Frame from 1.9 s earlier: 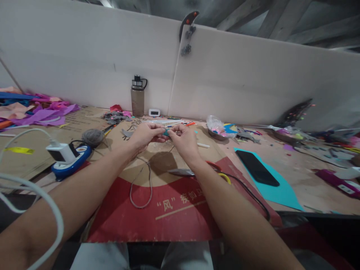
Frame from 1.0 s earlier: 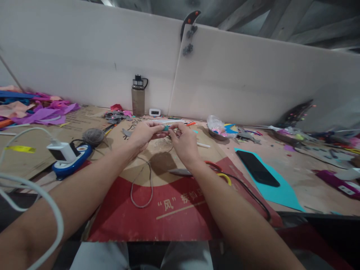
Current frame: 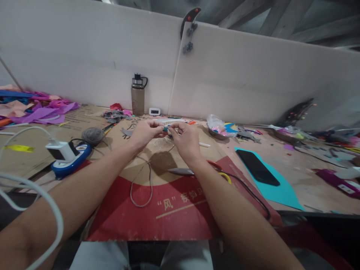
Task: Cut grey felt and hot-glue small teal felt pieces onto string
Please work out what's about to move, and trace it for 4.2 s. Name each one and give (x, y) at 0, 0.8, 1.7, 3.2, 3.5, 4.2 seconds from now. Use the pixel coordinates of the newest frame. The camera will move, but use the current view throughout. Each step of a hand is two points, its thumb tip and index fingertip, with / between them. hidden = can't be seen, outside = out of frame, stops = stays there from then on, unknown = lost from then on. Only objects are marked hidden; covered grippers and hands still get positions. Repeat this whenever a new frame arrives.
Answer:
left hand: (167, 127)/(165, 128) (170, 129)/(169, 130) (170, 129)/(169, 130) (166, 127)/(164, 130) (159, 122)/(155, 122) (168, 127)/(169, 129)

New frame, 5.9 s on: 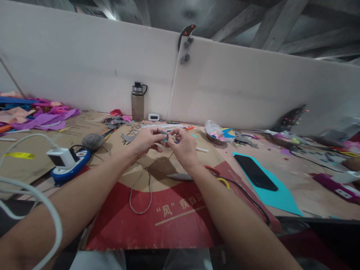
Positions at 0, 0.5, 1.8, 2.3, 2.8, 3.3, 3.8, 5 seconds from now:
left hand: (169, 136)/(168, 137) (168, 136)/(167, 137) (167, 134)/(165, 136) (165, 136)/(165, 138) (162, 125)/(162, 136) (166, 139)/(166, 140) (163, 137)/(163, 139) (158, 133)/(158, 136)

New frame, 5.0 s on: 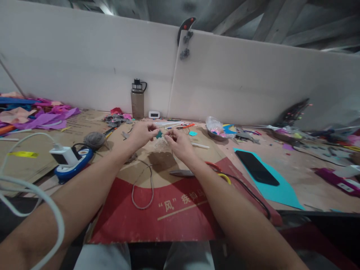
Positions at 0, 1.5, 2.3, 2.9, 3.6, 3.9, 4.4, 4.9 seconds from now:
small teal felt piece: (159, 134) (146, 118) (151, 121) (154, 123) stops
grey yarn string: (151, 177) (143, 168) (145, 169) stops
blue hot glue gun: hidden (177, 140) (178, 123) (176, 126) stops
left hand: (158, 131)/(158, 134) (143, 113)/(144, 116) (150, 118)/(151, 120) (153, 118)/(153, 124) stops
right hand: (166, 136)/(166, 138) (179, 143)/(181, 144) (175, 134)/(172, 131) (172, 137)/(171, 132) stops

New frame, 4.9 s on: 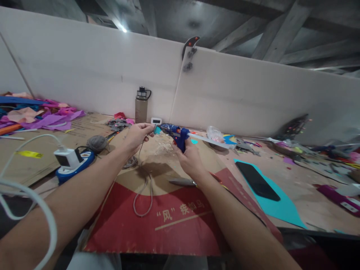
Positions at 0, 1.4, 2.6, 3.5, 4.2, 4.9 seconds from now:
small teal felt piece: (157, 130) (158, 130) (163, 131) (163, 132) (164, 134) (168, 136)
blue hot glue gun: (178, 134) (185, 148) (194, 154) stops
left hand: (157, 126)/(157, 129) (157, 130)/(160, 130) (165, 130)/(165, 131) (165, 130)/(164, 131) (165, 130)/(164, 133) (167, 131)/(168, 132)
right hand: (173, 145)/(174, 140) (187, 149)/(196, 151) (167, 133)/(167, 131) (167, 132)/(166, 135) (167, 131)/(168, 135) (170, 132)/(169, 135)

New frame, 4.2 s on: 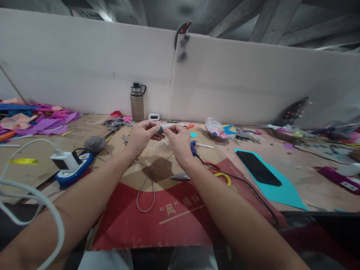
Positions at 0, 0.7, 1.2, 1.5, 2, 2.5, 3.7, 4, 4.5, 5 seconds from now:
small teal felt piece: (161, 130) (165, 132) (162, 132) (158, 127) (151, 122) (149, 122) (153, 127) stops
grey yarn string: (152, 178) (152, 177) (152, 178) (151, 179) (150, 174) (151, 169) stops
blue hot glue gun: (193, 148) (193, 148) (193, 148) (193, 148) (193, 148) (184, 142) (175, 129) stops
left hand: (162, 126)/(161, 128) (164, 126)/(165, 127) (165, 130)/(164, 133) (157, 124)/(156, 126) (148, 120)/(148, 121) (145, 120)/(145, 122) (152, 124)/(151, 127) stops
right hand: (164, 126)/(165, 131) (167, 128)/(166, 130) (164, 130)/(164, 132) (164, 130)/(164, 132) (153, 156)/(150, 162) (186, 148)/(188, 149) (171, 138)/(171, 132) stops

